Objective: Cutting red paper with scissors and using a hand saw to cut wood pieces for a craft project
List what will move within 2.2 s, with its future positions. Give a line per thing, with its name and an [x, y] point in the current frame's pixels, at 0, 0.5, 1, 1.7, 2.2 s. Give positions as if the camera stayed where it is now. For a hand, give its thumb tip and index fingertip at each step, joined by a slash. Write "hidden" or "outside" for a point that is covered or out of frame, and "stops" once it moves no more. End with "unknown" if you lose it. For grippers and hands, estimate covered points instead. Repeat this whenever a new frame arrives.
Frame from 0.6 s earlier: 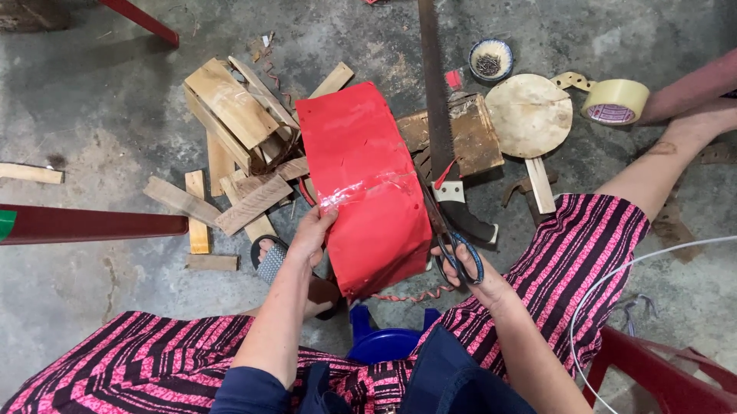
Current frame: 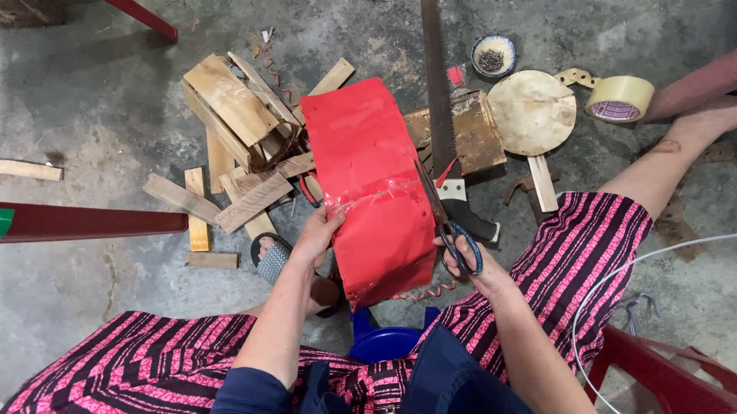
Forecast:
blue-handled scissors: [444, 225] [452, 239] [450, 232] [447, 231] [445, 225]
left hand: [343, 213]/[341, 204] [334, 208]/[332, 200] [347, 214]/[346, 207] [349, 215]/[348, 204] [356, 224]/[355, 215]
right hand: [462, 232]/[437, 242] [470, 252]/[447, 261] [466, 239]/[443, 248] [439, 254]/[449, 248] [436, 250]/[452, 240]

